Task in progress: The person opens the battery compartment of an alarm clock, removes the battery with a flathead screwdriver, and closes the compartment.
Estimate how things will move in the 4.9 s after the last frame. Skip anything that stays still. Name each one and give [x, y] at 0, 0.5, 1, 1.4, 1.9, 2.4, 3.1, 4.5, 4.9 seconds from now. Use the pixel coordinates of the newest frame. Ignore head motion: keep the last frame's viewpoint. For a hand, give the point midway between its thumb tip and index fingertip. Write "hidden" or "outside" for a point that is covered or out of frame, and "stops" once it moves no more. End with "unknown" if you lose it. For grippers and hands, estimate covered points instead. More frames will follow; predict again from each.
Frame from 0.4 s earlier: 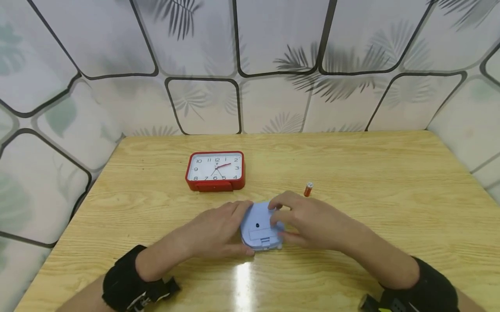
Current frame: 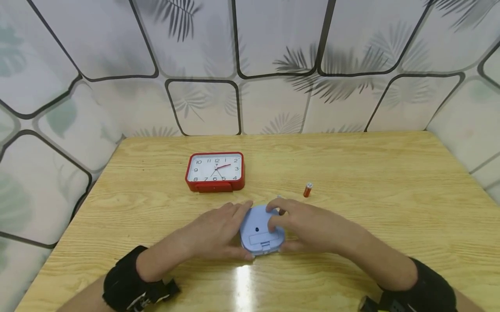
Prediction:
light blue alarm clock: [262, 230] [261, 225] [254, 211] [251, 205] [230, 180] [176, 153] [161, 158] [157, 176] [157, 176]
left hand: [253, 228] [253, 211] [255, 200] [253, 200] [227, 180] [176, 151] [162, 158] [158, 173] [168, 174]
right hand: [275, 243] [274, 235] [270, 222] [272, 219] [267, 214] [278, 211] [299, 211] [307, 212] [307, 212]

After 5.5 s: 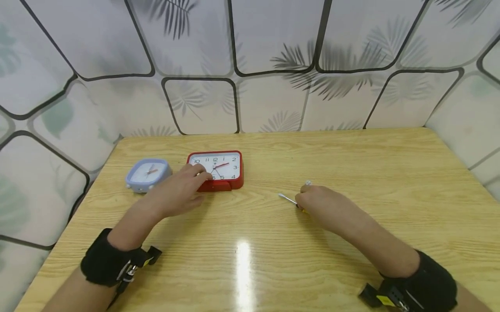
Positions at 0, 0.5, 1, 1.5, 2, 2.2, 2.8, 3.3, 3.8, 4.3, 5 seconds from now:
red alarm clock with black back: [215, 170] [217, 191] [226, 217] [228, 218] [226, 218] [229, 214] [243, 199] [239, 199] [246, 204] [251, 197] [255, 193]
black battery cover: hidden hidden hidden hidden hidden hidden hidden hidden [258, 224] [259, 217] [256, 210]
left hand: [207, 188] [212, 208] [220, 238] [237, 218] [234, 218] [235, 215] [238, 197] [234, 193] [233, 201] [229, 195] [231, 188]
right hand: [306, 211] [306, 210] [307, 210] [306, 210] [305, 212] [305, 211] [288, 204] [269, 202] [267, 207] [276, 198] [279, 195]

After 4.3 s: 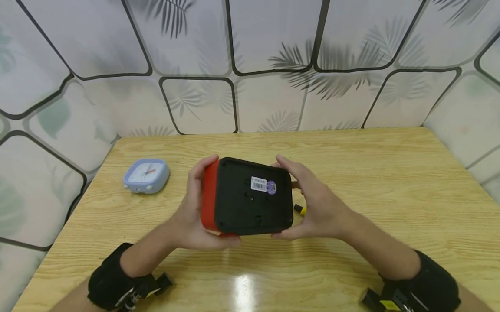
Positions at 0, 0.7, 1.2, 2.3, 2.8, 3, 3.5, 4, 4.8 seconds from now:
red alarm clock with black back: [248, 197] [253, 193] [256, 194] [257, 217] [257, 226] [258, 227] [262, 231] [265, 232] [269, 235]
black battery cover: [257, 217] [254, 210] [256, 208] [256, 227] [254, 234] [257, 237] [262, 240] [265, 242] [263, 244]
left hand: [227, 195] [229, 188] [233, 192] [244, 216] [244, 223] [243, 225] [244, 229] [243, 228] [248, 232]
right hand: [274, 198] [277, 195] [279, 196] [271, 217] [270, 224] [270, 225] [275, 228] [270, 223] [270, 247]

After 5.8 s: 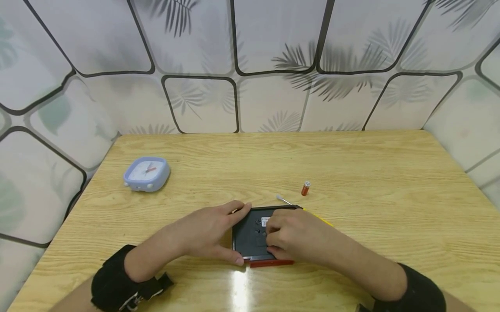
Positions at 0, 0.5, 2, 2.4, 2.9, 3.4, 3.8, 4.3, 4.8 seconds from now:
black battery cover: [263, 244] [263, 240] [269, 234] [270, 231] [295, 185] [309, 171] [316, 176] [320, 190] [318, 188]
right hand: [271, 247] [271, 245] [271, 235] [276, 230] [301, 190] [315, 175] [325, 180] [329, 193] [323, 198]

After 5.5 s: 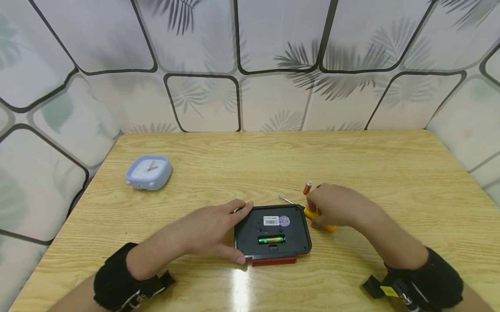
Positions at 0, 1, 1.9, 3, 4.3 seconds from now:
yellow-handled flathead screwdriver: [310, 214] [293, 185] [292, 207] [312, 215] [301, 214]
right hand: [312, 220] [298, 190] [291, 195] [307, 220] [300, 214]

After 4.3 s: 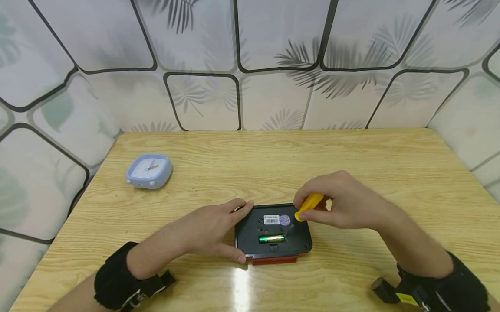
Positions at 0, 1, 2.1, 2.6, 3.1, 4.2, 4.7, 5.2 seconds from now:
yellow-handled flathead screwdriver: [302, 213] [309, 219] [317, 219] [311, 217] [306, 216] [307, 220] [298, 219] [294, 218]
green AA battery: [272, 238] [272, 238] [272, 239] [272, 239] [273, 238] [272, 237] [266, 231] [266, 230]
right hand: [300, 214] [305, 223] [318, 227] [309, 223] [304, 223] [307, 227] [302, 226] [297, 223]

